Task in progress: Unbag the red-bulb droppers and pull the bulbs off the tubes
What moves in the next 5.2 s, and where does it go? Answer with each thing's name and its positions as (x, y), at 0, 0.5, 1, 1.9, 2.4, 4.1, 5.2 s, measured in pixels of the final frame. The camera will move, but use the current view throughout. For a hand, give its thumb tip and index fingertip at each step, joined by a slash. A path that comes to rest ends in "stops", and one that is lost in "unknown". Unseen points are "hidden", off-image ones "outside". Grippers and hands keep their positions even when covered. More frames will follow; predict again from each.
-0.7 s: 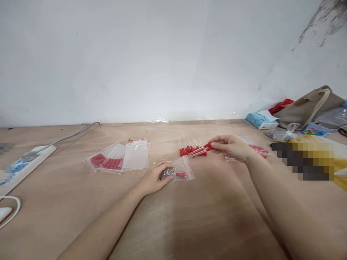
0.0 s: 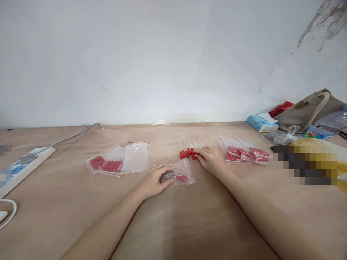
clear zip bag: (178, 173) (178, 173) (177, 173) (178, 175) (179, 178) (137, 157) (137, 157)
clear zip bag: (102, 160) (102, 160) (102, 160) (102, 160) (102, 160) (102, 156) (165, 164)
red-bulb dropper: (177, 177) (177, 177) (177, 177) (208, 145) (202, 150) stops
left hand: (173, 179)/(175, 171) (173, 179)/(176, 171) (173, 179)/(176, 172) (172, 182)/(181, 173) (173, 180)/(178, 171) (103, 157)/(91, 160) (172, 174)/(174, 171)
right hand: (198, 155)/(193, 153) (189, 153)/(187, 152) (188, 175)/(189, 175) (216, 144)/(215, 143) (200, 152)/(200, 150) (184, 175)/(182, 172) (182, 169)/(179, 171)

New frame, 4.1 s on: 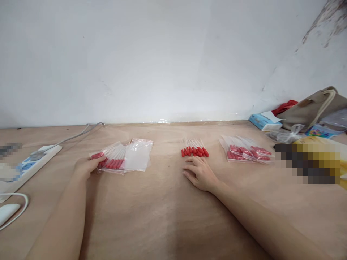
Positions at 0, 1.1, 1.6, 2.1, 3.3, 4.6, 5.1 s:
clear zip bag: (106, 154) (167, 161) (168, 163) (169, 162) (180, 170) (189, 174) (189, 174)
bunch of red-bulb droppers: hidden hidden hidden hidden (176, 168) (154, 153) (172, 145)
bunch of red-bulb droppers: hidden hidden hidden hidden (174, 174) (186, 177) (185, 178)
left hand: (107, 155)/(95, 158) (174, 172)/(176, 168) (174, 173)/(175, 174) (175, 172)/(177, 173) (169, 162)/(167, 158) (149, 153)/(148, 152) (171, 149)/(173, 147)
right hand: (186, 172)/(184, 170) (183, 167)/(180, 168) (182, 171)/(181, 171) (181, 170)/(178, 172) (189, 170)/(186, 164) (201, 171)/(200, 165) (200, 172)/(199, 165)

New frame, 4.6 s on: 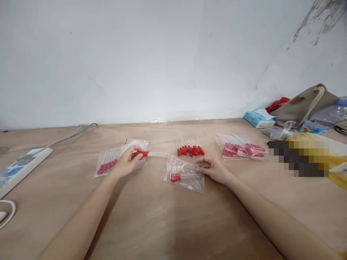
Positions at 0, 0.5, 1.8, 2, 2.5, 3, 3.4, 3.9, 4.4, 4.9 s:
clear zip bag: (183, 174) (185, 174) (182, 177) (180, 177) (182, 176) (181, 175) (182, 176) (183, 175) (183, 177) (178, 182)
bunch of red-bulb droppers: (149, 154) (167, 145) (175, 148) stops
bunch of red-bulb droppers: (182, 177) (181, 178) (183, 180) (180, 178) (176, 177) (146, 160) (153, 146) (170, 148) stops
left hand: (144, 154)/(143, 152) (166, 149)/(168, 147) (168, 181)/(174, 173) (173, 185)/(177, 174) (170, 180)/(170, 180) (141, 163)/(142, 157) (154, 150)/(153, 145) (171, 154)/(167, 147) (162, 162)/(165, 157) (164, 192)/(174, 181)
right hand: (196, 170)/(196, 164) (195, 171)/(195, 164) (195, 180)/(192, 172) (191, 177)/(192, 173) (191, 179)/(190, 170) (192, 179)/(190, 168) (192, 179)/(190, 168) (192, 178)/(190, 169) (192, 179)/(190, 169) (193, 185)/(185, 168)

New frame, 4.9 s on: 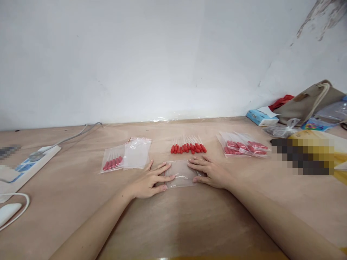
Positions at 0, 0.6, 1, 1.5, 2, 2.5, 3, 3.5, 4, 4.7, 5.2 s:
clear zip bag: (180, 174) (166, 164) (135, 152) stops
clear zip bag: (113, 159) (113, 159) (112, 159) (112, 159) (151, 153) (178, 177) (175, 192) (175, 193) (177, 193) (183, 175) (182, 174)
left hand: (167, 188)/(176, 177) (157, 160)/(155, 162) (127, 152)/(117, 148) (108, 159)/(102, 162) (150, 154)/(147, 145) (191, 192)/(187, 183) (178, 174)/(189, 170) (180, 171)/(186, 174) (178, 171)/(183, 176) (167, 169)/(168, 174) (172, 182)/(172, 178)
right hand: (195, 181)/(187, 165) (195, 176)/(187, 167) (196, 175)/(188, 167) (195, 174)/(188, 166) (196, 172)/(191, 170) (192, 169)/(192, 175) (183, 173)/(188, 179) (185, 171)/(189, 179) (189, 168)/(191, 176) (190, 187)/(189, 172) (190, 176)/(191, 170)

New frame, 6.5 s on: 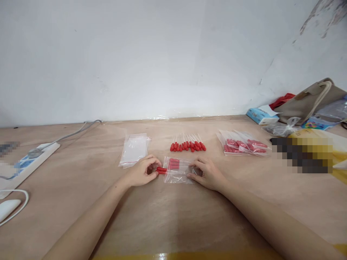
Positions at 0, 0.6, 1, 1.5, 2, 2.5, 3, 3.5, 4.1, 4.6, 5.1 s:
pair of red-bulb droppers: (168, 172) (152, 175) (155, 146) (167, 145) stops
pair of red-bulb droppers: (179, 166) (180, 166) (180, 166) (180, 166) (180, 167) (179, 167) (179, 168) (178, 171) (138, 149) (161, 143) (162, 145)
left hand: (160, 173)/(162, 169) (146, 181)/(147, 180) (160, 148)/(156, 148) (172, 144)/(168, 144) (160, 145)/(161, 149) (170, 168)/(172, 166) (173, 171)/(170, 166) (173, 172)/(172, 168) (131, 149)/(131, 147) (159, 148)/(160, 147) (163, 153)/(163, 145)

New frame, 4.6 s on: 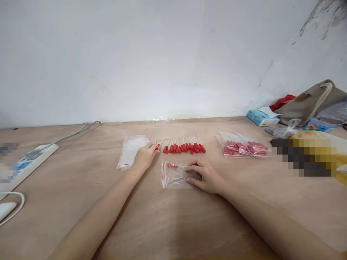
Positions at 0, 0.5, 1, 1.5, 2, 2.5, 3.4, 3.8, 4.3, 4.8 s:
clear zip bag: (178, 176) (178, 176) (178, 176) (178, 177) (178, 177) (178, 177) (178, 175) (177, 175) (177, 177) (172, 183)
red-bulb dropper: (178, 167) (178, 166) (178, 167) (177, 172) (137, 143) (160, 145) (161, 148) stops
left hand: (158, 150)/(159, 149) (162, 154)/(163, 147) (160, 169)/(161, 169) (172, 176)/(170, 170) (134, 145)/(129, 143) (160, 149)/(159, 148) (167, 183)/(164, 183) (164, 184)/(154, 186) (169, 189)/(174, 170) (169, 178)/(164, 177)
right hand: (189, 180)/(185, 171) (189, 180)/(185, 171) (189, 181)/(185, 167) (189, 182)/(185, 171) (189, 182)/(184, 170) (188, 181)/(185, 170) (189, 181)/(184, 169) (188, 181)/(184, 169) (187, 188)/(182, 168) (189, 182)/(182, 170)

